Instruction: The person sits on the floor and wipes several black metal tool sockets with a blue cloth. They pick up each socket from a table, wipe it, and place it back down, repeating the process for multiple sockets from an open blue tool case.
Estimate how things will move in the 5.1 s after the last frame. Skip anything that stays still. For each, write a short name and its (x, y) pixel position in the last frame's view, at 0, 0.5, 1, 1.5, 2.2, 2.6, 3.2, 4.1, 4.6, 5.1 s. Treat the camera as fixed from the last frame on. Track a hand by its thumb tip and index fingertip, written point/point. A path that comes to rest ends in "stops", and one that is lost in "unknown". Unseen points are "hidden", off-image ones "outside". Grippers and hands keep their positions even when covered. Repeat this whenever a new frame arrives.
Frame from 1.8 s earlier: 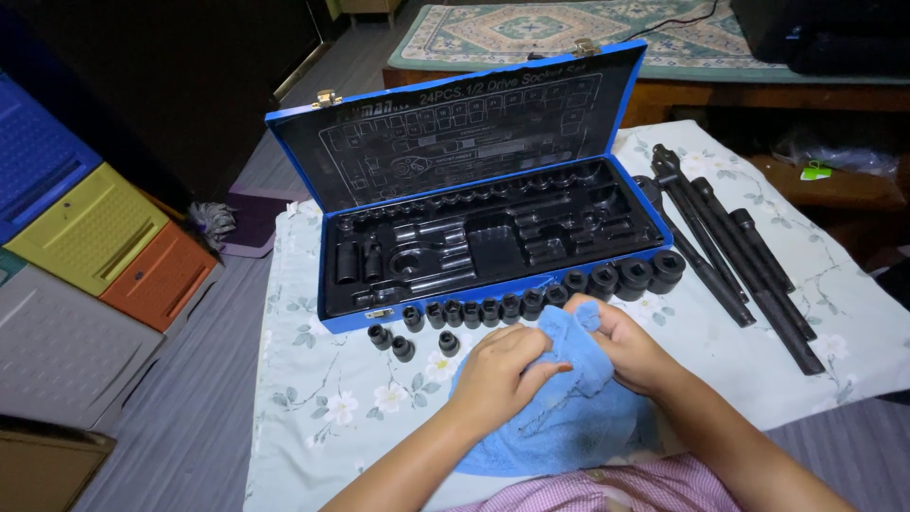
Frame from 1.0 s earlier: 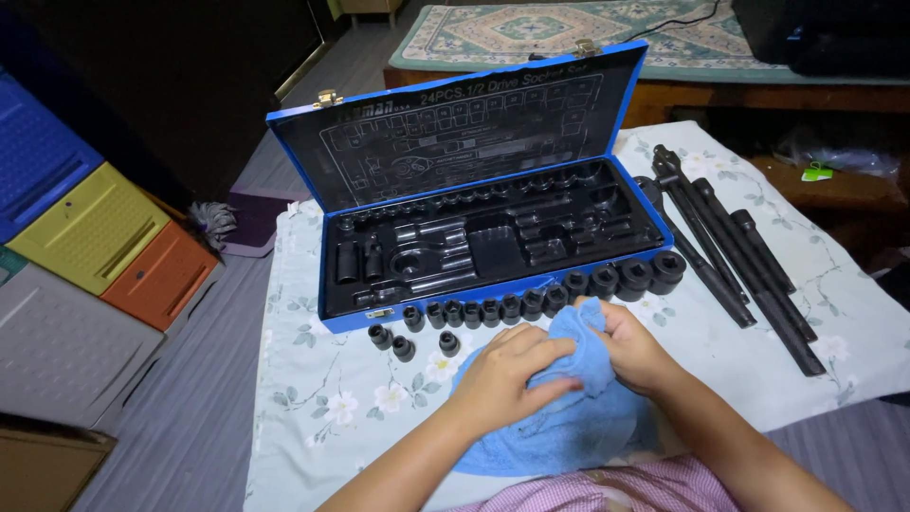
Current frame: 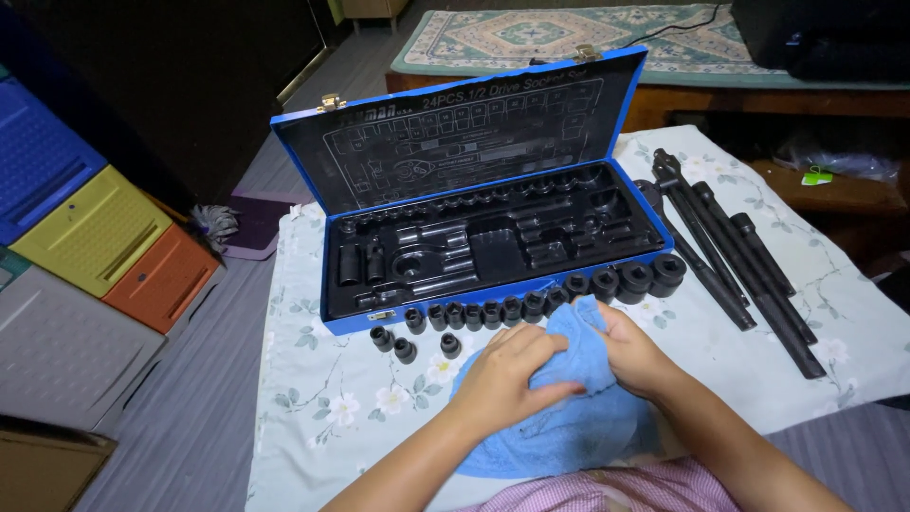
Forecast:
blue cloth: (567, 405) (569, 403) (569, 402) (568, 401) (570, 400) (571, 403) (570, 401) (568, 406) (574, 400) (578, 370)
left hand: (580, 388)/(563, 356) (576, 382)/(562, 341) (568, 371)/(552, 355) (572, 378)/(555, 353) (565, 379)/(556, 360) (578, 386)/(562, 360) (572, 378)/(561, 358) (564, 380)/(550, 374) (565, 386)/(556, 363) (565, 365)/(554, 350)

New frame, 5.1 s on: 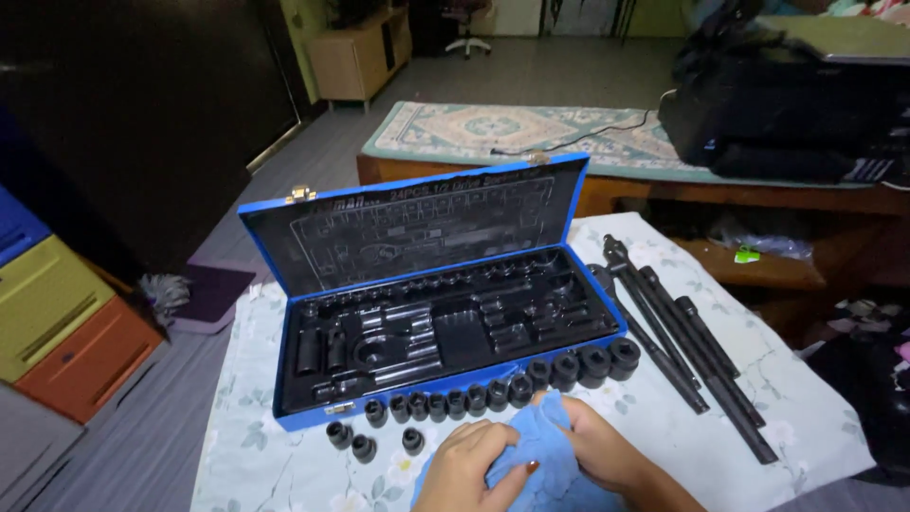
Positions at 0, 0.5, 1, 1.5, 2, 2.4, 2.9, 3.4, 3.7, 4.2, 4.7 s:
blue cloth: (545, 469) (545, 456) (549, 459) (545, 463) (541, 470) (541, 470) (538, 481) (540, 506) (536, 506) outside outside
small black metal socket: hidden (538, 435) (529, 443) (524, 441) (520, 447) (519, 447) (520, 446) (521, 446) (520, 434) stops
left hand: (531, 465)/(519, 448) (511, 440)/(514, 429) (532, 463)/(520, 439) (525, 459)/(518, 435) (523, 470)/(519, 442) (523, 469)/(518, 442) (521, 466)/(514, 442) (524, 466)/(512, 438) (520, 451)/(513, 425) (523, 456)/(508, 411) (520, 454)/(518, 427)
right hand: (526, 431)/(543, 434) (545, 403)/(533, 409) (534, 417)/(547, 425) (532, 419)/(545, 424) (533, 432)/(540, 439) (531, 431)/(536, 436) (530, 432)/(535, 439) (544, 431)/(554, 429) (549, 428)/(558, 430) (540, 447)/(516, 411) (534, 453)/(534, 436)

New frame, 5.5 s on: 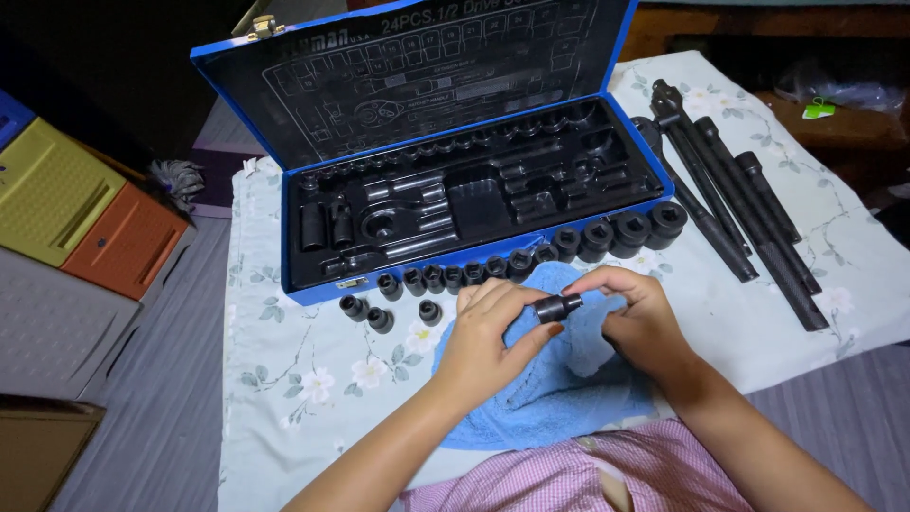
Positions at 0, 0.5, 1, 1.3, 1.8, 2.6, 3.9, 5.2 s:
blue cloth: (552, 381) (556, 384) (557, 379) (538, 365) (537, 366) (535, 364) (534, 360) (541, 381)
small black metal socket: (556, 307) (554, 310) (554, 327) (500, 283) (294, 177) hidden (295, 186) (295, 186)
small black metal socket: (429, 311) (429, 311) (429, 311) (429, 311) (429, 311) (429, 311) hidden (570, 292)
left hand: (559, 326)/(552, 304) (557, 331)/(560, 295) (561, 341)/(562, 292) (507, 295)/(510, 244) (314, 192)/(300, 160) (351, 207)/(352, 181) (430, 303)/(430, 296) (555, 305)/(572, 286)
right hand: (596, 319)/(568, 289) (598, 308)/(568, 285) (577, 309)/(562, 283) (574, 306)/(553, 290) (576, 310)/(558, 293) (578, 308)/(560, 294) (566, 303)/(549, 298) (558, 319)/(555, 278)

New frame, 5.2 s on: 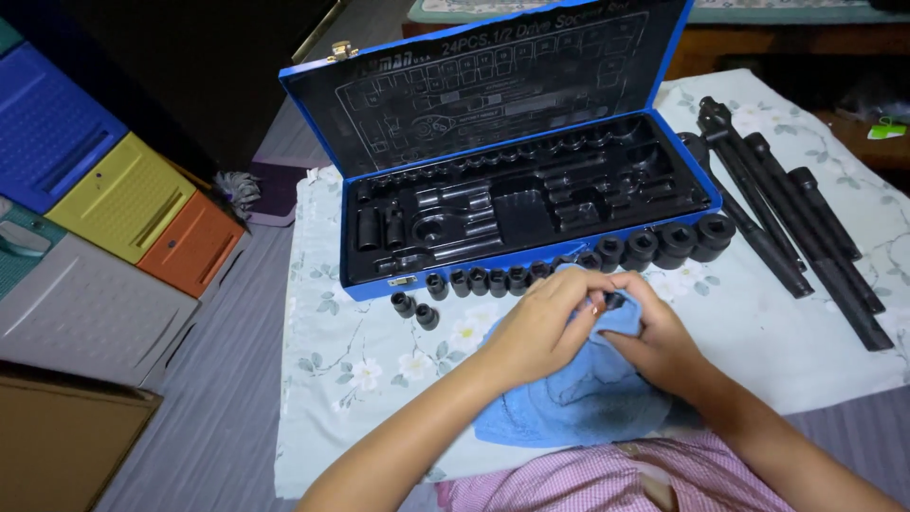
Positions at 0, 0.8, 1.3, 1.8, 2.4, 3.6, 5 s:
blue cloth: (583, 384) (586, 367) (599, 381) (594, 368) stops
left hand: (599, 309)/(616, 291) (563, 301)/(566, 298) (607, 353)/(618, 315) (587, 328)/(586, 301) (578, 329)/(582, 301) (579, 344)/(593, 311) (575, 343)/(590, 312)
right hand: (600, 326)/(598, 286) (619, 307)/(621, 279) (623, 302)/(626, 298) (620, 306)/(639, 274) (612, 313)/(608, 297) (626, 309)/(614, 311) (626, 311)/(616, 316)

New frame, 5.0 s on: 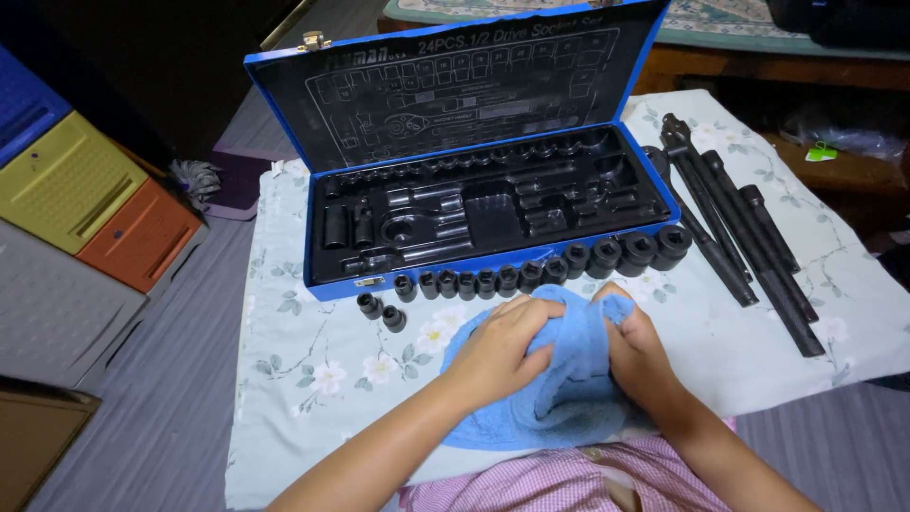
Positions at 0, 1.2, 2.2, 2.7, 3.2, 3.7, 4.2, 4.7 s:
right hand: (594, 314)/(584, 319) (589, 321)/(577, 320) (597, 317)/(586, 314) (585, 331)/(582, 323) (593, 321)/(584, 319) (598, 318)/(583, 320) (595, 325)/(583, 305) (583, 332)/(580, 321)

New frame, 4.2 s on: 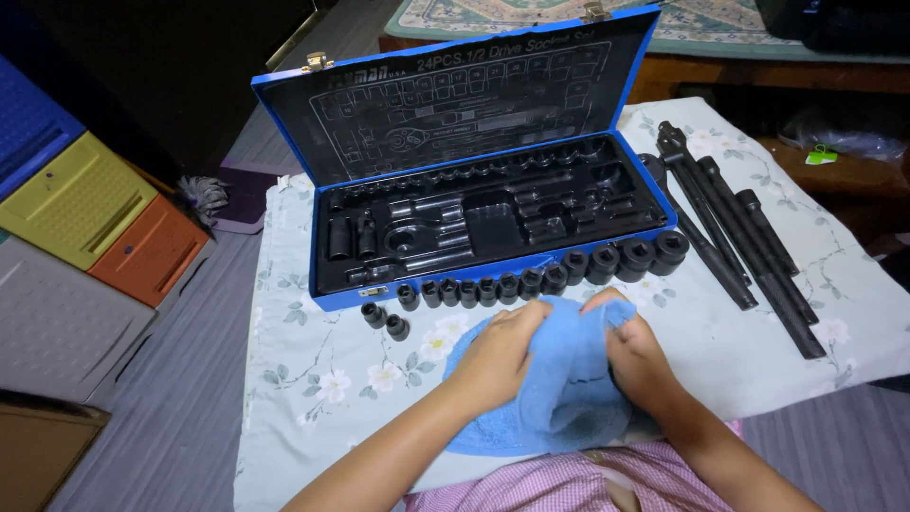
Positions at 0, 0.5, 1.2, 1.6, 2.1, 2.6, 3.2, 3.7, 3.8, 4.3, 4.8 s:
left hand: (545, 346)/(557, 324) (560, 344)/(558, 325) (564, 352)/(558, 330) (562, 349)/(551, 336) (565, 355)/(552, 335) (569, 361)/(555, 335) (561, 348)/(551, 334) (554, 338)/(556, 333) (552, 334)/(552, 335) (558, 344)/(559, 322) (551, 347)/(558, 321)
right hand: (595, 329)/(583, 310) (583, 336)/(580, 325) (587, 325)/(580, 314) (587, 329)/(583, 323) (594, 312)/(612, 315) (588, 324)/(585, 327) (575, 333)/(581, 318) (576, 332)/(581, 319) (584, 326)/(589, 320) (583, 327)/(586, 322) (587, 325)/(590, 313)

